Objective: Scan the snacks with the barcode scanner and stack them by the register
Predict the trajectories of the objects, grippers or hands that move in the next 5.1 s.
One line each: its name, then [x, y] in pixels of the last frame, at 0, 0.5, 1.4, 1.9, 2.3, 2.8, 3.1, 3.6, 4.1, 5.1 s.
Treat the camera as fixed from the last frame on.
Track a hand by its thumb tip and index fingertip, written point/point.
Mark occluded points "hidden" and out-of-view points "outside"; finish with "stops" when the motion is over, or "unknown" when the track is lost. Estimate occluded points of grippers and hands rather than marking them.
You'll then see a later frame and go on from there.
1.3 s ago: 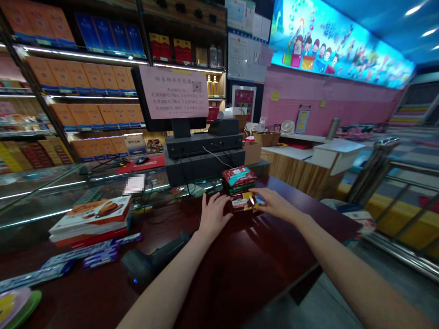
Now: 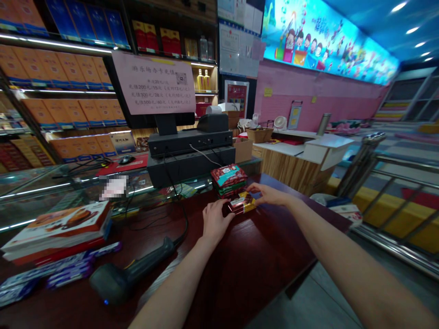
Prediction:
white and orange Dove box: [60, 226] [60, 226] [60, 226] [60, 226] [60, 226] [60, 226] [60, 226] [60, 226] [60, 226] [74, 221]
left hand: [233, 214]/[229, 201] [233, 214]/[229, 202] [225, 215]/[222, 200] [199, 214]/[200, 213] [158, 219]/[159, 222] [103, 236]/[108, 237] [66, 243]/[73, 241] [34, 244]/[39, 232] [39, 239]/[15, 227] [45, 242]/[22, 231]
right hand: [254, 204]/[247, 192] [254, 206]/[247, 194] [255, 205]/[248, 194] [232, 211]/[226, 204] [204, 216]/[198, 212] [163, 230]/[158, 229] [135, 241]/[127, 243] [102, 243]/[93, 244] [96, 237]/[88, 231] [95, 236]/[95, 210]

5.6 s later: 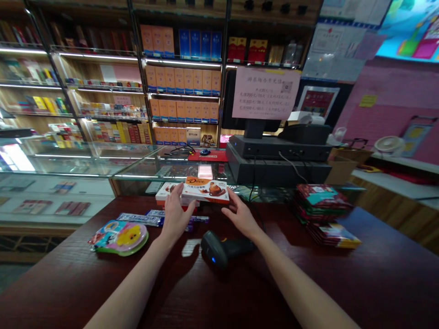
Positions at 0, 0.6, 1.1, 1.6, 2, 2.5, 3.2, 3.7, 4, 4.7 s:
white and orange Dove box: [206, 190] [225, 196] [227, 198] [227, 201] [223, 205] [219, 209] [213, 207] [211, 206] stops
black handheld barcode scanner: [223, 249] [223, 249] [223, 249] [223, 249] [223, 249] [223, 249] [223, 249] [223, 249] [223, 249] [196, 267]
left hand: [193, 200]/[184, 184] [205, 209]/[200, 195] [204, 215]/[202, 199] [209, 218]/[199, 197] [209, 223]/[196, 191] [199, 211]/[201, 200] stops
right hand: [223, 209]/[225, 186] [246, 210]/[248, 193] [245, 212]/[248, 195] [243, 215]/[243, 205] [241, 217]/[238, 205] [242, 217]/[237, 206] [245, 218]/[241, 206] [233, 220]/[229, 210] [223, 224]/[220, 213] [206, 285]/[197, 250]

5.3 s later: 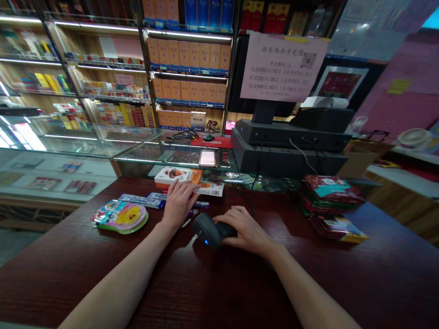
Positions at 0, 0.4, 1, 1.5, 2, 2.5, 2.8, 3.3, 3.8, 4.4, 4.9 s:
white and orange Dove box: [208, 188] [208, 188] [210, 187] [210, 189] [210, 189] [210, 189] [210, 189] [210, 189] [210, 188] [214, 189] [223, 195]
black handheld barcode scanner: [213, 231] [225, 218] [239, 211] [243, 211] [244, 212] [220, 233] [219, 236] [223, 241] [227, 241] stops
right hand: [220, 241]/[213, 222] [233, 225]/[225, 210] [244, 222]/[237, 205] [249, 224]/[243, 210] [251, 225]/[243, 209] [228, 248]/[220, 228] [227, 250]/[219, 230] [234, 255]/[225, 237] [233, 230]/[225, 215] [240, 202]/[239, 190] [249, 194]/[245, 192]

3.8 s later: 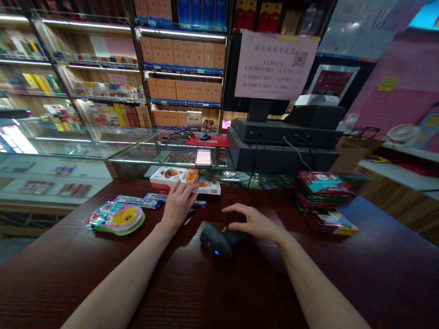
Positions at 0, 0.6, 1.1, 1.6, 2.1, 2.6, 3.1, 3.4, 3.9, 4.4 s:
white and orange Dove box: [206, 186] [210, 187] [219, 193] [221, 190] [224, 182] [223, 182] [224, 182] [230, 182] [256, 186] [259, 194]
left hand: [196, 192]/[199, 187] [191, 192]/[195, 185] [194, 194]/[199, 187] [193, 191]/[197, 183] [196, 190]/[193, 176] [202, 197]/[199, 177] [202, 197]/[201, 178] [206, 196]/[206, 177] [235, 197]/[238, 177] [241, 199]/[244, 186]
right hand: [229, 227]/[221, 212] [236, 199]/[235, 188] [244, 192]/[241, 190] [244, 193]/[246, 189] [246, 192]/[249, 187] [246, 194]/[247, 188] [250, 193]/[249, 187] [257, 190]/[256, 186] [282, 200]/[279, 197] [280, 209]/[279, 205]

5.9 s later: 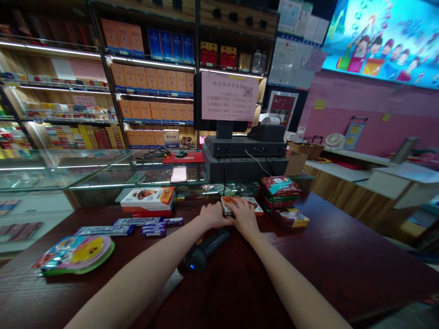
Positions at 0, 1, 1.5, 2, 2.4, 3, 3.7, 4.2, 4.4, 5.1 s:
white and orange Dove box: [148, 196] [148, 196] [148, 196] [148, 196] [148, 196] [148, 196] [150, 197] [173, 196] [183, 197] [192, 197]
left hand: [234, 223]/[221, 210] [214, 229]/[208, 215] [212, 231]/[204, 223] [194, 220]/[191, 216] [170, 208]/[171, 207] [150, 203]/[145, 190] [149, 204]/[138, 191] [164, 205]/[157, 192] [170, 210]/[168, 197] [170, 212]/[168, 206]
right hand: [230, 215]/[225, 204] [231, 214]/[226, 206] [227, 216]/[223, 207] [210, 214]/[205, 207] [192, 210]/[188, 205] [178, 207]/[174, 202] [167, 216]/[165, 194] [190, 211]/[190, 192] [201, 215]/[201, 196] [216, 208]/[209, 202]

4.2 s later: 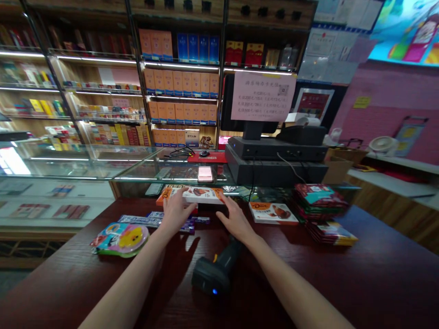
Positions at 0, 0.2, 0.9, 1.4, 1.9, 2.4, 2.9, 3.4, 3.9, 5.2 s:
white and orange Dove box: [203, 196] [212, 197] [222, 198] [227, 198] [228, 199] [229, 204] [224, 208] [218, 209] [219, 209] [217, 205]
left hand: [194, 203]/[188, 190] [201, 209]/[198, 196] [201, 211]/[199, 205] [206, 215]/[206, 207] [209, 217]/[202, 200] [212, 226]/[205, 197] [214, 226]/[209, 203] [214, 223]/[205, 207] [217, 223]/[210, 208] [207, 211]/[210, 203]
right hand: [219, 212]/[219, 193] [230, 217]/[229, 198] [246, 212]/[239, 205] [248, 210]/[246, 203] [246, 211]/[246, 205] [245, 211]/[247, 205] [239, 215]/[241, 205] [232, 220]/[227, 208] [229, 219]/[220, 211] [241, 223]/[235, 211]

